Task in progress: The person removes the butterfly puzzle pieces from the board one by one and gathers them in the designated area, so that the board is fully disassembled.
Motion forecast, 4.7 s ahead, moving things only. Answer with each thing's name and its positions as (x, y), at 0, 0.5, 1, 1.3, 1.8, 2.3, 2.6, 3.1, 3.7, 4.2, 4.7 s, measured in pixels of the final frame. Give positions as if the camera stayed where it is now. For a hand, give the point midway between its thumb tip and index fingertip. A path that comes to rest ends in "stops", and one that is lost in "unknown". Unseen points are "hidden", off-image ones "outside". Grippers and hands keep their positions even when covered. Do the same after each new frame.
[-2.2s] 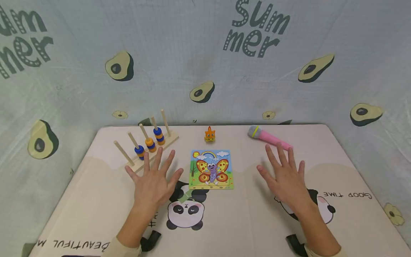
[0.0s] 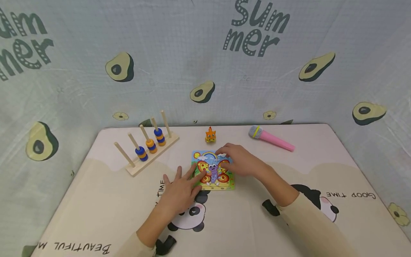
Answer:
sun and wing puzzle piece: (200, 159) (200, 159) (200, 159) (200, 159) (201, 158) (201, 158) (201, 158) (201, 158) (208, 158) (224, 154) (236, 153)
right hand: (216, 161) (205, 158) (198, 159) (197, 159) (198, 158) (198, 159) (198, 159) (198, 159) (206, 158) (221, 155) (235, 154)

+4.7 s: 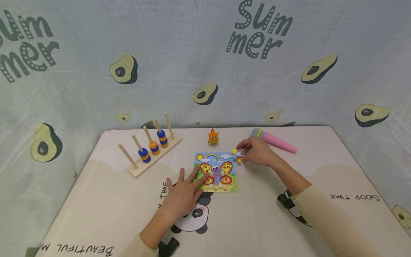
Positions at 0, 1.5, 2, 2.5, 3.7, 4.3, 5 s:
right hand: (237, 155) (242, 157) (241, 157) (236, 154) (206, 162) stops

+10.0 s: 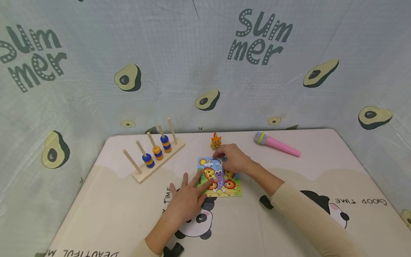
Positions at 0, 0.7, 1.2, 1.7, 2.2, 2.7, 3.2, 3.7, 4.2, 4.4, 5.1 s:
rainbow puzzle piece: (217, 164) (217, 164) (217, 163) (221, 162) (248, 160) (258, 161) stops
right hand: (216, 162) (215, 162) (214, 162) (221, 160) (249, 157) (260, 159) (260, 158) (260, 158) (250, 157) (241, 159) (223, 167)

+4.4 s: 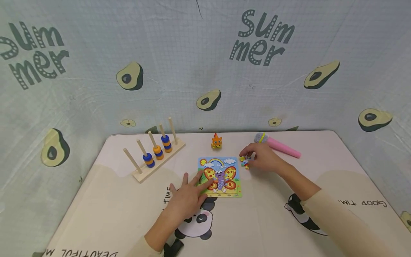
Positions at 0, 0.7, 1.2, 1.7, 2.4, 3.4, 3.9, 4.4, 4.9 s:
right hand: (242, 159) (224, 167) (224, 166) (223, 166) (223, 167) (224, 164) stops

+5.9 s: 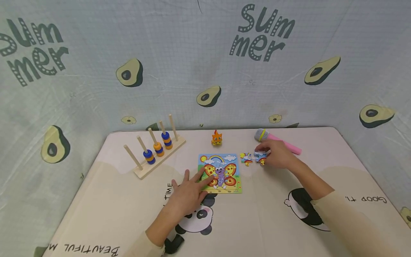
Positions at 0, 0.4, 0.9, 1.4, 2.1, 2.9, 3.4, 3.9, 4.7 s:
cloud and wing puzzle piece: (261, 157) (273, 157) (275, 157) stops
right hand: (258, 156) (271, 155) (273, 156) (273, 157) (272, 156) (226, 163) (208, 170) (204, 171) (204, 172)

